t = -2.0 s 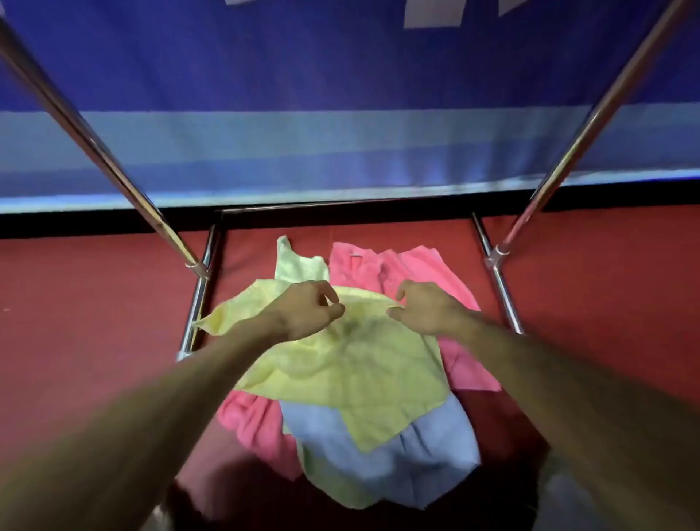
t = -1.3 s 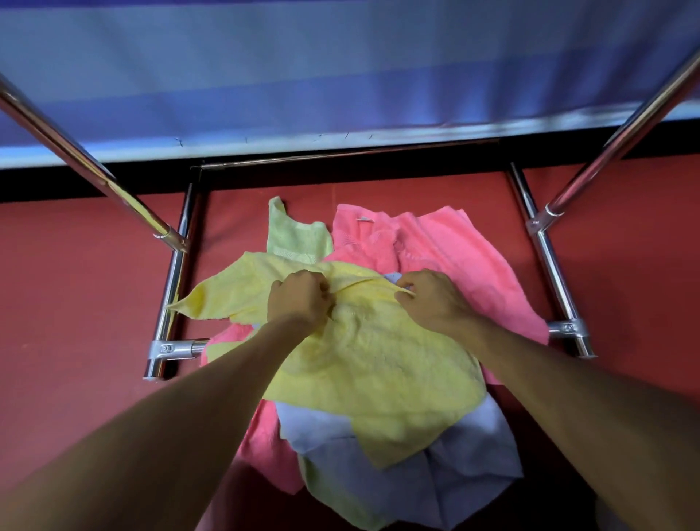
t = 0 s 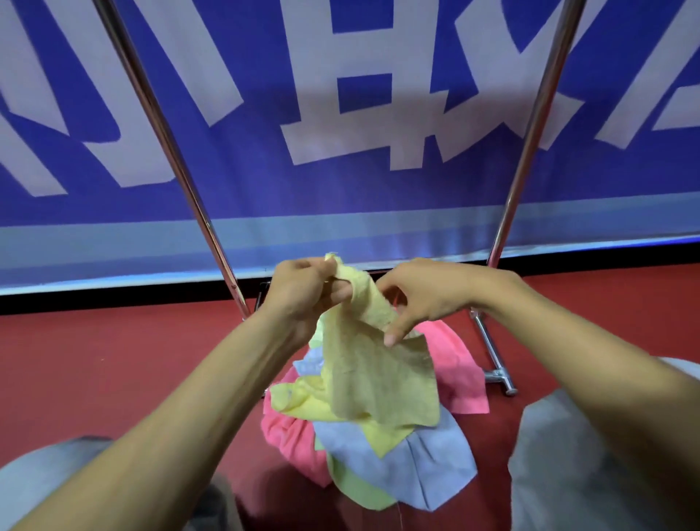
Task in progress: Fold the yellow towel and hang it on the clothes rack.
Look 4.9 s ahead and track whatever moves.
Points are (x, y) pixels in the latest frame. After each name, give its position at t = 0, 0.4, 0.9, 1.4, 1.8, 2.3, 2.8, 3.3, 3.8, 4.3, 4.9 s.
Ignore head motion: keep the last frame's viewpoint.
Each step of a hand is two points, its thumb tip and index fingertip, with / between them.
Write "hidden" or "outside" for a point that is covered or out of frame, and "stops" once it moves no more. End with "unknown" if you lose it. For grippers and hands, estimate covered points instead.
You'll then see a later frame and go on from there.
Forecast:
yellow towel: (372, 367) (367, 350) (395, 358) (376, 359) (345, 351) (331, 339) (328, 338) (366, 342) (375, 350) (363, 348) (337, 354)
left hand: (334, 262)/(344, 270) (327, 254)/(327, 254) (398, 287)/(390, 251) (354, 229)/(357, 248) (307, 193)/(312, 222) (218, 195)/(234, 198) (238, 199)/(246, 203) (348, 237)/(352, 240) (385, 270)/(377, 243) (345, 239)/(354, 246) (335, 250)/(327, 253)
right hand: (378, 347)/(385, 315) (393, 278)/(402, 280) (393, 246)/(388, 251) (367, 237)/(367, 260) (362, 266)/(367, 270) (386, 307)/(391, 306) (388, 287)/(389, 293) (386, 240)/(382, 247) (388, 247)/(387, 248) (404, 253)/(397, 251) (359, 295)/(385, 297)

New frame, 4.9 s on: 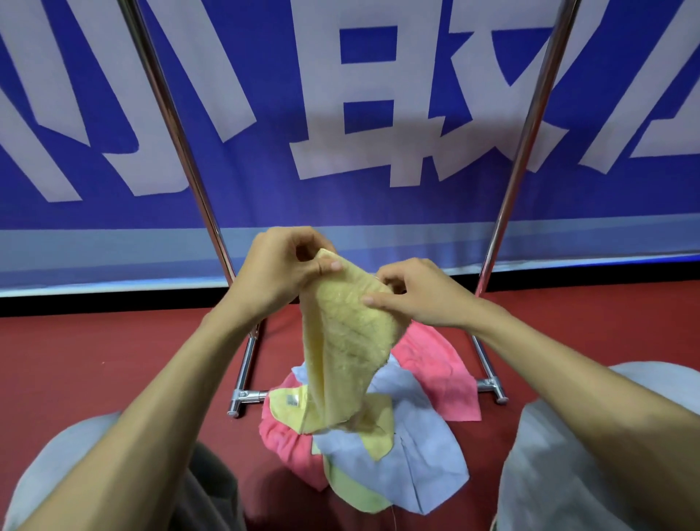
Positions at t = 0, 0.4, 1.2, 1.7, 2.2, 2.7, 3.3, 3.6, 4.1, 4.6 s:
yellow towel: (345, 350) (344, 350) (347, 297) (366, 143) (388, 96) (389, 273) (382, 327) (388, 343) (376, 358) (387, 362)
left hand: (343, 259)/(336, 261) (317, 248)/(313, 252) (293, 103)/(292, 108) outside outside (305, 92)/(306, 91) (324, 219)/(328, 220) (337, 247)/(339, 248) (360, 256)/(357, 251) (348, 304)/(360, 245)
right hand: (363, 300)/(386, 302) (390, 292)/(398, 291) (433, 91)/(432, 116) outside outside (455, 62)/(451, 69) (430, 213)/(432, 222) (413, 229)/(412, 240) (385, 250)/(376, 259) (393, 255)/(387, 264)

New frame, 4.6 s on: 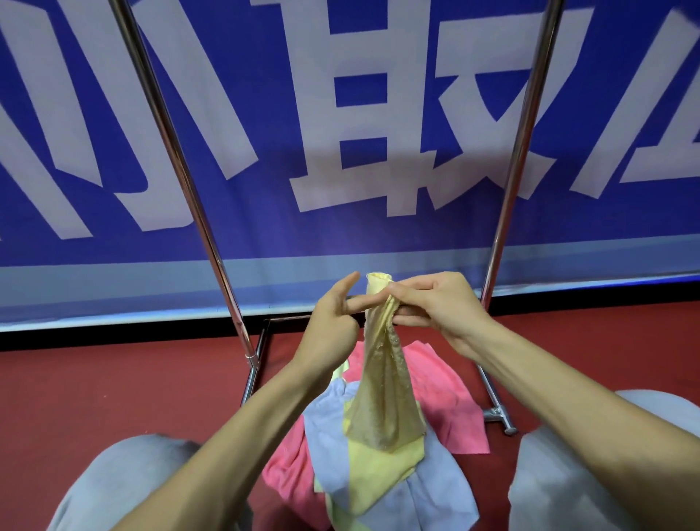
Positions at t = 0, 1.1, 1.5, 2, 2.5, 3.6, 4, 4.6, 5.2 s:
yellow towel: (383, 394) (395, 386) (402, 369) (394, 263) (358, 157) (371, 338) (376, 368) (371, 369) (396, 371)
left hand: (344, 336)/(355, 277) (382, 289)/(377, 303) (391, 289)/(388, 290) (367, 32)/(383, 56) outside (309, 191)/(326, 193) (304, 266)/(319, 267) (319, 255)/(347, 280) (383, 306)/(390, 305)
right hand: (386, 287)/(381, 296) (410, 285)/(397, 281) (407, 247)/(398, 244) (432, 37)/(417, 33) outside (376, 267)/(371, 272) (374, 302)/(379, 312) (381, 273)/(376, 271) (417, 262)/(413, 266)

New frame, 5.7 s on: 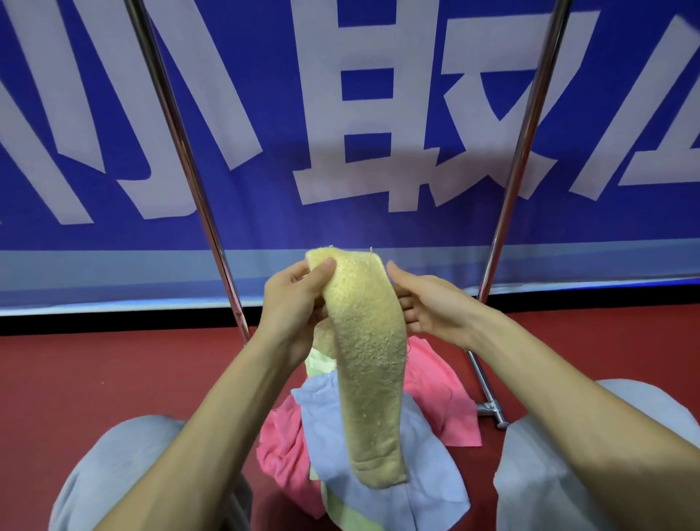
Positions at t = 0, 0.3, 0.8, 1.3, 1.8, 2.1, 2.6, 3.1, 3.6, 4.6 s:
yellow towel: (370, 345) (364, 349) (394, 331) (401, 338) (349, 348) (354, 329) (391, 342) (366, 328) (325, 104) outside
left hand: (335, 262)/(344, 268) (325, 277)/(317, 283) (343, 257)/(371, 286) (389, 289)/(396, 294) (328, 262)/(325, 270) (327, 269)/(328, 273) (361, 281)/(365, 284) (363, 251)/(370, 258) (301, 56)/(332, 61) outside
right hand: (381, 266)/(370, 306) (372, 321)/(377, 322) (393, 261)/(392, 254) (413, 255)/(406, 258) (375, 261)/(361, 293) (369, 286)/(367, 285) (395, 266)/(389, 261) (422, 230)/(424, 246) (364, 99)/(329, 112) outside

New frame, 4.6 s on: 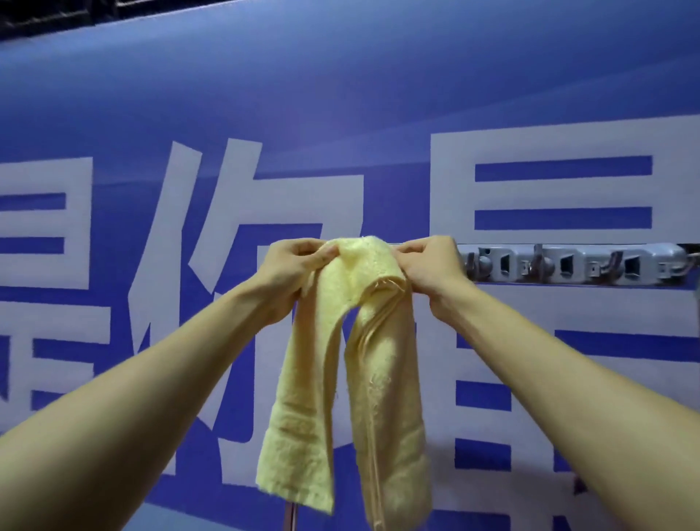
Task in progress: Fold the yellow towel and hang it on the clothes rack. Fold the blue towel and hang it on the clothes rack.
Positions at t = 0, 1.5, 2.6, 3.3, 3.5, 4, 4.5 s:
yellow towel: (372, 350) (369, 459) stops
left hand: (336, 247)/(341, 253) (449, 468)/(467, 475) outside outside outside outside outside
right hand: (378, 249)/(381, 259) (512, 451)/(505, 446) outside outside outside outside outside

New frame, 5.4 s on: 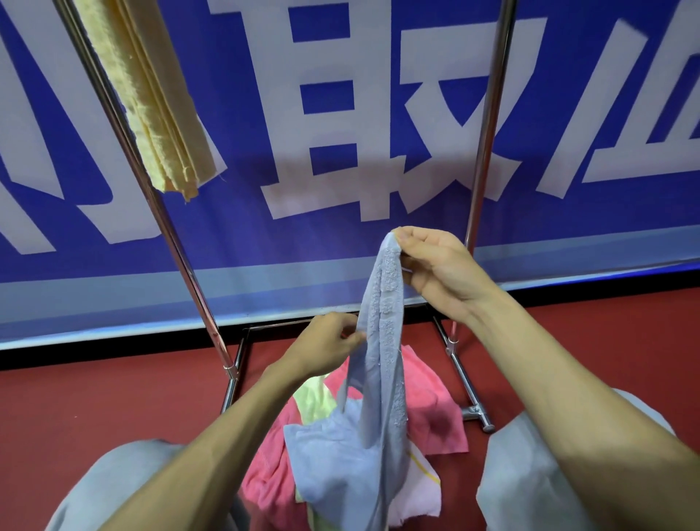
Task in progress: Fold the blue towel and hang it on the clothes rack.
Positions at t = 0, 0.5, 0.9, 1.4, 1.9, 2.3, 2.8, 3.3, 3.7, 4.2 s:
blue towel: (366, 422) (361, 424) (328, 423) (330, 425) (332, 418) (345, 432) (351, 430) (346, 428) (350, 418) (347, 412)
left hand: (361, 333)/(350, 347) (314, 288)/(316, 304) (281, 280)/(293, 285) (297, 277)/(308, 284) (265, 275)/(266, 295) (310, 331)/(323, 292) (356, 337)/(346, 329) (363, 321)/(344, 322) (350, 304)/(339, 311) (328, 318)/(343, 290)
right hand: (390, 235)/(384, 248) (396, 271)/(378, 277) (370, 310)/(339, 323) (311, 322)/(353, 331) (359, 323)/(358, 328) (354, 322)/(348, 321) (370, 311)/(354, 311) (369, 299)/(363, 301) (363, 303)/(372, 304) (362, 309)/(369, 303)

